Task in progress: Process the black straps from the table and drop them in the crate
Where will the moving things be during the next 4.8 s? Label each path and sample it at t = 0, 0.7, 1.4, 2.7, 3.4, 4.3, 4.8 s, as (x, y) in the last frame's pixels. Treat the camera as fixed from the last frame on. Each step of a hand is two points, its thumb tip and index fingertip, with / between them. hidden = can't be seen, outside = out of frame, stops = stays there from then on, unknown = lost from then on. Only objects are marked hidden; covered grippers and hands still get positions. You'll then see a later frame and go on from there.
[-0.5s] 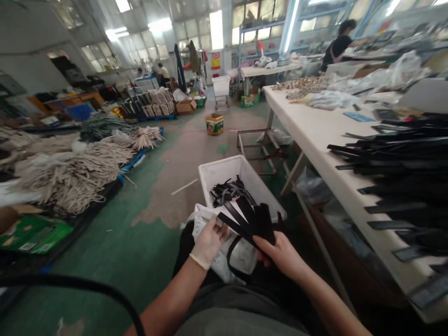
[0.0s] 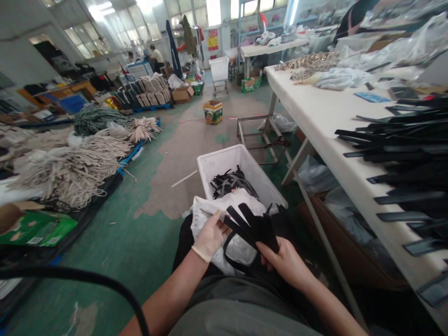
white woven sack: (227, 233) (227, 233) (227, 233) (227, 233) (227, 233) (227, 233) (234, 226)
clear plastic sleeve: (221, 217) (224, 219) (221, 202) (229, 211) (246, 230) (255, 172) hidden
bunch of black straps: (259, 231) (255, 232) (252, 218) (267, 235) (263, 222) (314, 237) hidden
left hand: (220, 211)/(223, 213) (223, 213)/(223, 216) (236, 214)/(234, 217) (231, 207)/(229, 210) (253, 226)/(251, 229) (261, 175)/(259, 179) (234, 236)/(228, 229)
right hand: (255, 241)/(264, 256) (255, 242)/(261, 252) (254, 229)/(256, 237) (262, 244)/(263, 250) (257, 231)/(257, 237) (308, 242)/(297, 253) unknown

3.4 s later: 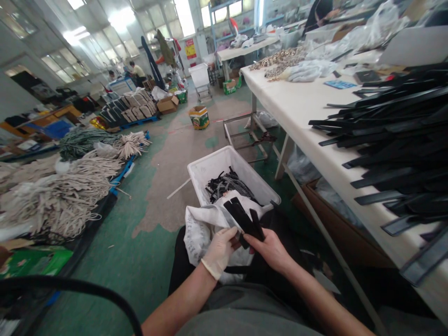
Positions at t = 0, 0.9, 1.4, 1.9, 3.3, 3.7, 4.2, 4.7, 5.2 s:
white woven sack: (214, 230) (214, 230) (224, 232) (219, 237) (214, 236) stops
clear plastic sleeve: (234, 235) (239, 174) hidden hidden hidden hidden hidden hidden hidden
bunch of black straps: (249, 224) (299, 232) hidden hidden (254, 196) (255, 215) (237, 224) (239, 223) (252, 232)
clear plastic sleeve: hidden hidden hidden hidden (233, 240) (225, 243) (236, 262) (199, 224) (169, 192)
left hand: (240, 230)/(240, 233) (245, 176)/(245, 180) (230, 242)/(224, 235) (214, 229)/(218, 232) (231, 268)/(233, 273) (230, 247)/(230, 252) (237, 254)/(242, 261) unknown
right hand: (244, 235)/(246, 241) (293, 238)/(286, 252) unknown

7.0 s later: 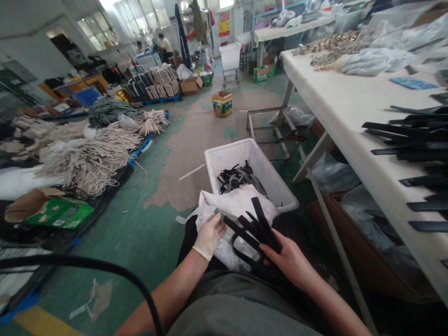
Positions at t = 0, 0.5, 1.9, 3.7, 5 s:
bunch of black straps: (262, 233) (256, 235) (266, 222) (280, 210) (267, 213)
clear plastic sleeve: (206, 215) (208, 206) (229, 210) (257, 252) (257, 257)
left hand: (223, 214)/(219, 217) (225, 216)/(224, 217) (240, 221)/(239, 222) (257, 265)/(255, 264) (268, 216)/(268, 212)
right hand: (259, 242)/(258, 238) (253, 243)/(252, 239) (260, 228)/(258, 225) (274, 214)/(261, 212) (259, 222)/(264, 227)

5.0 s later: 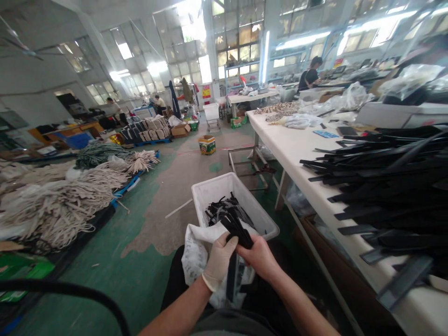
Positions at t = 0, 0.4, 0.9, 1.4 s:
bunch of black straps: (239, 233) (230, 236) (271, 213) (240, 203)
clear plastic sleeve: (232, 275) (235, 270) (219, 189) hidden
left hand: (238, 235)/(240, 232) (219, 215)/(223, 214) (209, 176)/(211, 176) (229, 192)/(231, 192)
right hand: (234, 244)/(239, 248) (230, 247)/(231, 249) (261, 212)/(259, 218) (236, 209)/(238, 212)

